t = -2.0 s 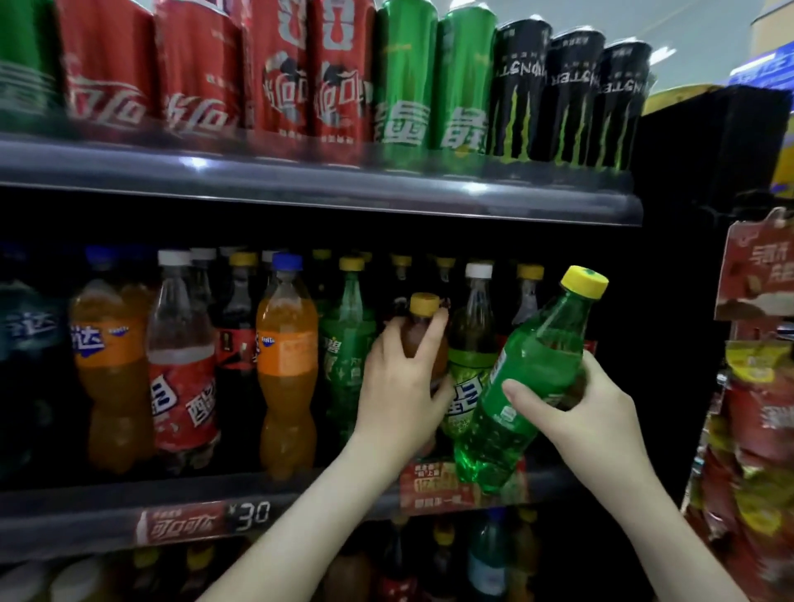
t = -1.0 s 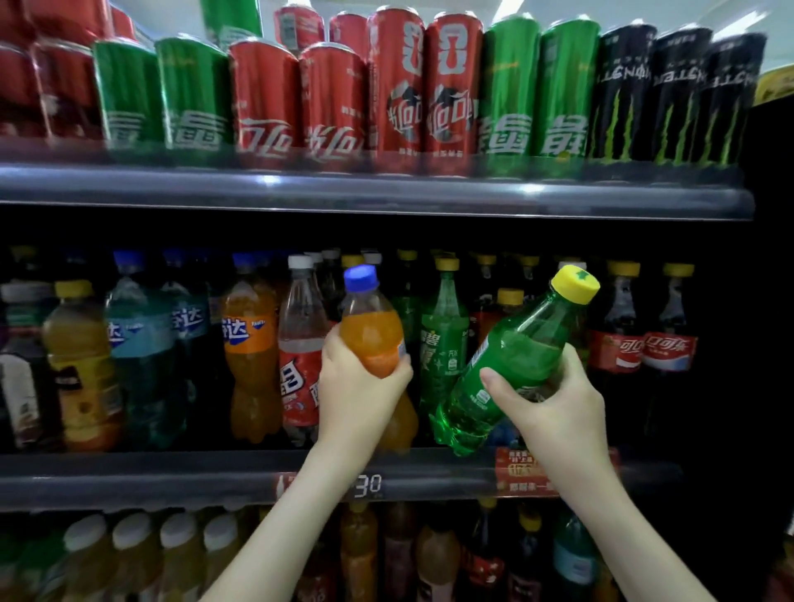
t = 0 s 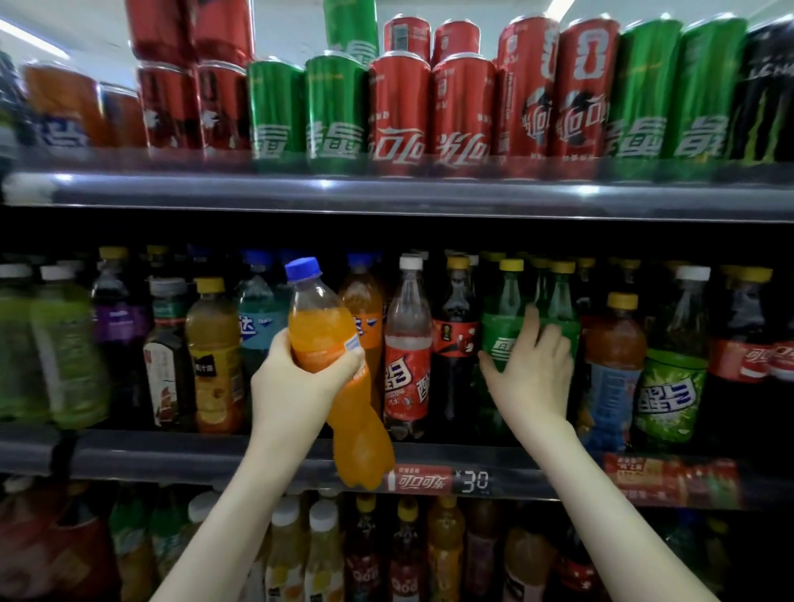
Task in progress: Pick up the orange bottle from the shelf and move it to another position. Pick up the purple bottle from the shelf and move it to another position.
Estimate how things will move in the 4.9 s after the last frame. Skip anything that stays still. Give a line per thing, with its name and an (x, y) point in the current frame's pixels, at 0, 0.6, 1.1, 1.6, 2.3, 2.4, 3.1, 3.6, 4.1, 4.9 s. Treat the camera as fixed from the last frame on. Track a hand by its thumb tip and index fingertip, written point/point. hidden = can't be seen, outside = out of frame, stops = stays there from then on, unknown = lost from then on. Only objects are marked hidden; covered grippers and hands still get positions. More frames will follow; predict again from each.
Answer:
orange Fanta bottle with blue cap: (339, 372) (382, 396) (301, 343) (304, 344) (292, 342) (297, 344) stops
left hand: (362, 350)/(325, 325) (418, 379)/(381, 340) (261, 358)/(253, 301) (284, 371)/(278, 303) (270, 339)/(273, 297) (280, 352)/(275, 305) (142, 549)/(145, 499) outside outside outside
right hand: (484, 350)/(537, 305) (355, 443)/(380, 371) (276, 374)/(335, 338) (284, 373)/(341, 335) (275, 375)/(323, 308) (280, 388)/(321, 320) (152, 555)/(169, 488) outside outside outside

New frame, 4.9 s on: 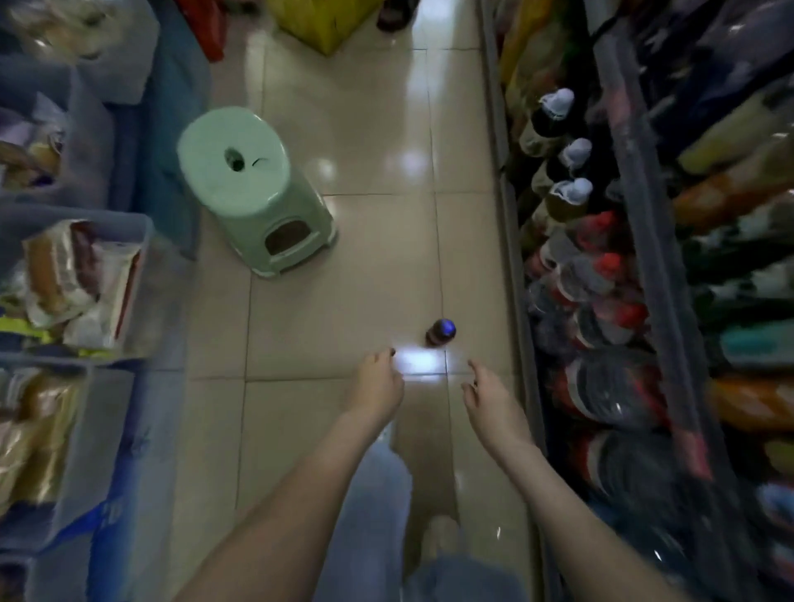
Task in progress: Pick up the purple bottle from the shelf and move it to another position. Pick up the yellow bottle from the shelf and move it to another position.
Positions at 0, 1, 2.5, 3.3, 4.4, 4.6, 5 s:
purple Fanta bottle with blue cap: (440, 333) (591, 365) hidden hidden hidden hidden hidden
left hand: (390, 374)/(389, 350) (590, 378)/(599, 315) unknown
right hand: (469, 385)/(471, 358) (615, 367)/(637, 343) unknown

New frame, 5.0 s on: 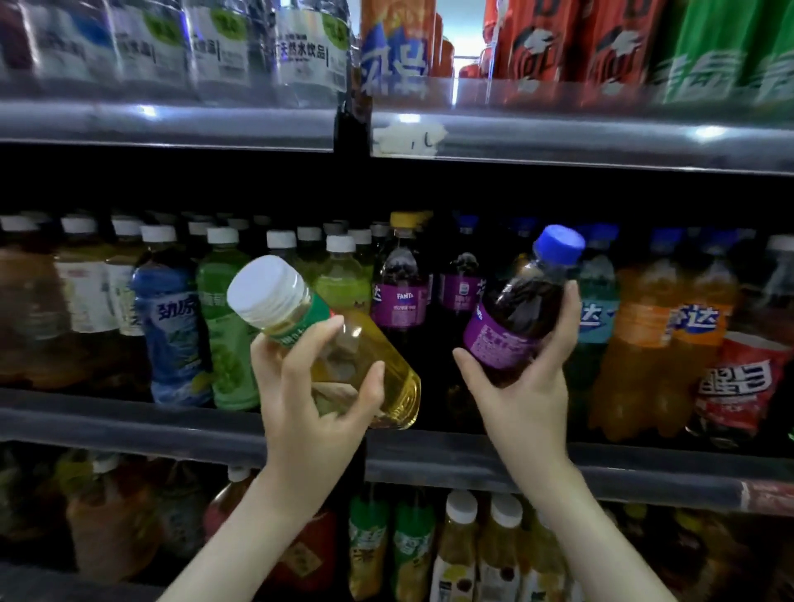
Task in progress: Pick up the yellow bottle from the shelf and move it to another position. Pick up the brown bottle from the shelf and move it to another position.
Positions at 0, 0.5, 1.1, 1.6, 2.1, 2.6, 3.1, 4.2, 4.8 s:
purple Fanta bottle with blue cap: (506, 335) (461, 317) (461, 324) stops
yellow tea bottle with white cap and sailboat label: (335, 348) (335, 367) (240, 503) outside outside outside outside outside outside
left hand: (378, 358)/(346, 317) (370, 379)/(344, 318) (288, 504)/(248, 427) outside outside outside outside outside outside
right hand: (454, 352)/(570, 281) (420, 334)/(493, 258) outside/(265, 433) outside outside outside outside outside outside

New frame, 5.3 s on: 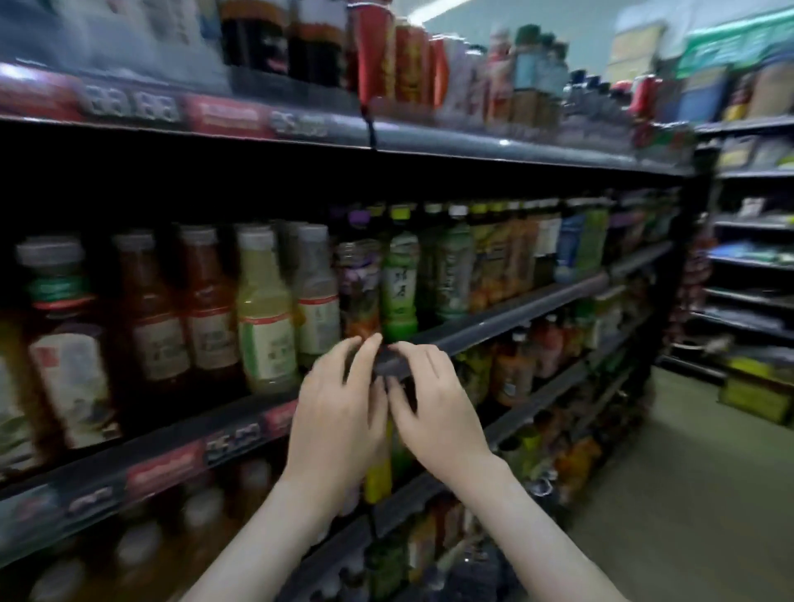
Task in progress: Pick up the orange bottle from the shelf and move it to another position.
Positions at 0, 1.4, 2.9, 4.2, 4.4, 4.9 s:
orange-brown juice bottle with blue label and yellow cap: hidden (709, 210) (667, 219) (678, 275) stops
left hand: (377, 386)/(373, 341) (704, 247)/(698, 233) (659, 236)/(654, 216) (651, 289)/(642, 277) (644, 284)/(636, 269) (635, 279)/(623, 274)
right hand: (389, 376)/(390, 345) (711, 255)/(716, 239) (657, 228)/(671, 209) (668, 282)/(660, 273) stops

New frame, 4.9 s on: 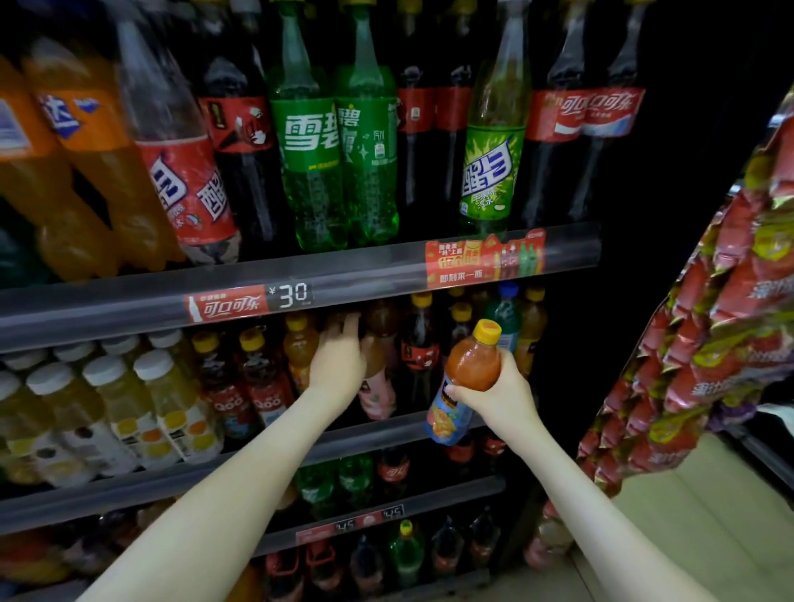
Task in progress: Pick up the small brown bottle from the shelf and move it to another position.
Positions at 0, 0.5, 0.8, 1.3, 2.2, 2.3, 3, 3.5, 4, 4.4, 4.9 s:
orange-brown juice bottle with blue label and yellow cap: (464, 382) (499, 372) (511, 370) (485, 367) (418, 359) stops
cola bottle with red label and yellow cap: (421, 351) (421, 351) (440, 378) (392, 371) (323, 383) (323, 371) (293, 230) (299, 204) (296, 173) (318, 166) (372, 174)
clear soda bottle with red label and white cap: (180, 149) (180, 149) (180, 149) (180, 149) (180, 149) (180, 149) (180, 149) (172, 117) (147, 150) (183, 148) (173, 153)
left hand: (365, 335)/(352, 310) (443, 335)/(404, 291) (461, 360)/(441, 341) (375, 341)/(368, 328) (327, 324)/(325, 318) (330, 302)/(328, 303) (184, 140)/(112, 26) (203, 165)/(152, 52) (166, 146)/(93, 49) (203, 141)/(155, 44) (306, 147)/(268, 50)
right hand: (443, 387)/(477, 347) (477, 378)/(512, 336) (491, 377)/(525, 333) (462, 375)/(499, 335) (378, 347)/(402, 304) (324, 374)/(346, 295) (245, 255)/(290, 140) (240, 227)/(305, 120) (233, 188)/(295, 73) (254, 178)/(315, 62) (313, 178)/(380, 74)

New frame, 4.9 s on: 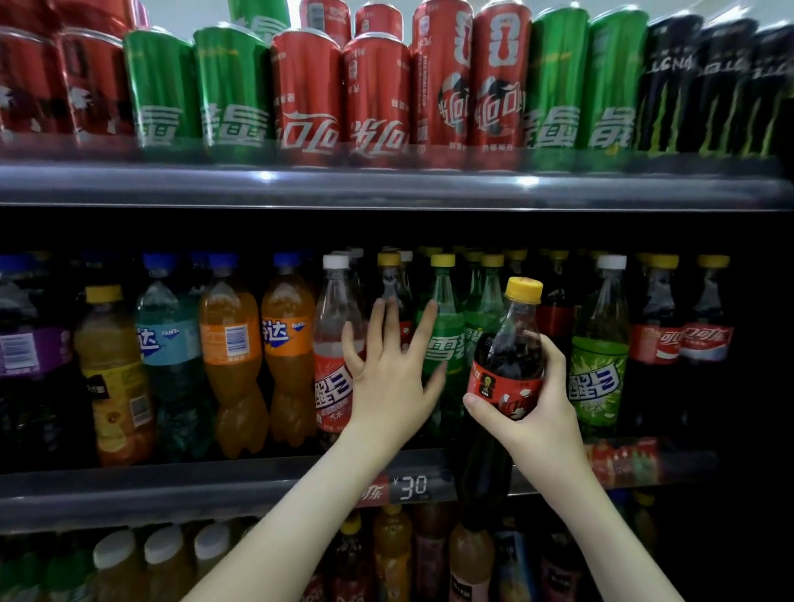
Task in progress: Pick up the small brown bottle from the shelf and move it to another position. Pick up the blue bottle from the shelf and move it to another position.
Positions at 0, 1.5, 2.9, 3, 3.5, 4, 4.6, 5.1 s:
green Sprite bottle with yellow cap: (443, 345) (437, 340) (419, 339) stops
orange-brown juice bottle with blue label and yellow cap: (515, 565) (515, 565) (515, 565) (515, 565) (515, 565) (503, 550) (510, 563) (520, 573)
cola bottle with red label and yellow cap: (502, 391) (573, 350) (521, 331) stops
left hand: (443, 361)/(428, 299) (494, 350)/(464, 291) outside/(528, 586) outside/(506, 570) outside/(477, 559) outside/(482, 550) outside/(481, 545) (490, 601)/(480, 540)
right hand: (463, 400)/(525, 331) (537, 346)/(621, 296) outside/(585, 565) outside/(559, 569) outside/(522, 551) outside/(527, 554) outside/(522, 573) (501, 601)/(536, 550)

